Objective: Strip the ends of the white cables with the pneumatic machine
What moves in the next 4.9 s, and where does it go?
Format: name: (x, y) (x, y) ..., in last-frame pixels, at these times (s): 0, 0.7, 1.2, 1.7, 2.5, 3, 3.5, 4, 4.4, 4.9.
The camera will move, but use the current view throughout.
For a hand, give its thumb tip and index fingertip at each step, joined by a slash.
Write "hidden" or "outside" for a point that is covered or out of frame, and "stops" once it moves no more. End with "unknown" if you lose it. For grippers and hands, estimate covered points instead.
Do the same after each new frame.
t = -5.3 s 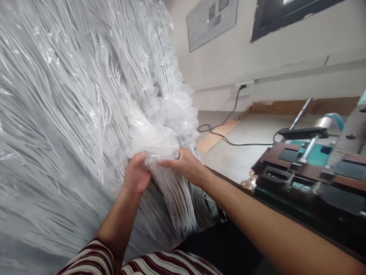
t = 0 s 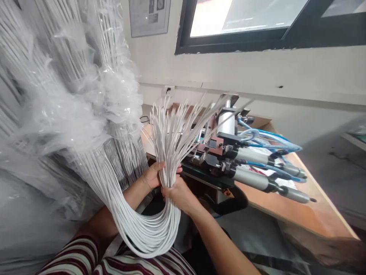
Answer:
bundle of white cables: (168, 180) (158, 193) (162, 191) (170, 181) (170, 166) (170, 169) (170, 171) (169, 170) (171, 169) (170, 172)
single white cable: hidden hidden hidden hidden (196, 165) (195, 163) (210, 170) (208, 171) (210, 171) hidden
left hand: (162, 164)/(173, 165) (164, 176)/(171, 178) (169, 185)/(176, 177) (181, 181)/(182, 170) (180, 167)/(178, 157) unknown
right hand: (165, 194)/(165, 186) (151, 211)/(152, 205) (151, 219)/(151, 204) unknown

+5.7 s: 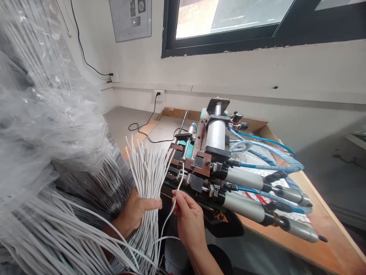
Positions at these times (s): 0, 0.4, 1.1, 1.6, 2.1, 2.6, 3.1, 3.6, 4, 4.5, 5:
bunch of stripped white cables: (176, 195) (177, 191) (175, 196) (191, 199) (193, 206) (196, 208) (195, 204) (197, 204) (196, 199) (189, 194) (193, 201)
left hand: (161, 204)/(158, 195) (162, 203)/(159, 193) (166, 206)/(165, 195) (161, 202)/(159, 193) (167, 207)/(164, 196) (162, 202)/(157, 191) (162, 203)/(157, 191) (165, 208)/(163, 194) (162, 203)/(160, 195) (164, 204)/(163, 196) (162, 198)/(159, 188)
right hand: (178, 193)/(173, 192) (177, 188)/(172, 190) (174, 185)/(166, 191) (174, 195)/(169, 195) (171, 199)/(167, 198) (175, 201)/(171, 199) (175, 196)/(171, 198) (174, 196)/(169, 198) (176, 189)/(173, 194) (169, 190)/(165, 193) (171, 196)/(169, 196)

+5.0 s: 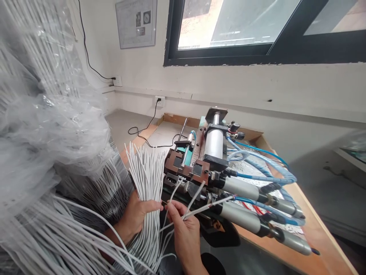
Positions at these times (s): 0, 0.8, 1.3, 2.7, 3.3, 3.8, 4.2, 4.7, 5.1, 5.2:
bunch of stripped white cables: (192, 209) (190, 199) (191, 208) (194, 204) (193, 212) (188, 208) (193, 208) (193, 206) (197, 202) (197, 202)
left hand: (161, 205)/(159, 194) (163, 205)/(164, 193) (161, 212)/(159, 203) (162, 208)/(162, 196) (163, 209)/(161, 202) (166, 214)/(170, 207) (163, 206)/(162, 198) (162, 201)/(160, 194) (163, 197)/(161, 188) (164, 197)/(161, 188)
right hand: (170, 203)/(168, 203) (176, 189)/(171, 192) (175, 200)/(168, 199) (178, 192)/(175, 193) (175, 202)/(173, 206) (166, 203)/(164, 203) (177, 197)/(173, 197) (172, 200)/(170, 198) (178, 191)/(177, 193) (178, 191)/(177, 193)

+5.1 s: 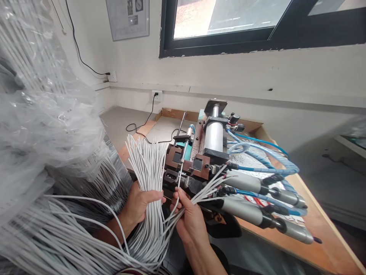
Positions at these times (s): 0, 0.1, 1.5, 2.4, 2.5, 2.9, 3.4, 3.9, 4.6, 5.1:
bundle of white cables: (151, 196) (151, 196) hidden (154, 205) (154, 205) (152, 205) (150, 204) stops
bunch of stripped white cables: (198, 198) (198, 198) (193, 202) (193, 196) (192, 199) (195, 201) (193, 204) (196, 198) (195, 209) (197, 198)
right hand: (178, 188)/(177, 189) (178, 188)/(177, 189) (173, 196)/(171, 199) (173, 188)/(168, 190) (172, 191)/(169, 194) (174, 195)/(172, 198) (173, 196)/(171, 195) (176, 186)/(174, 187) (175, 200)/(171, 200) (176, 191)/(172, 194)

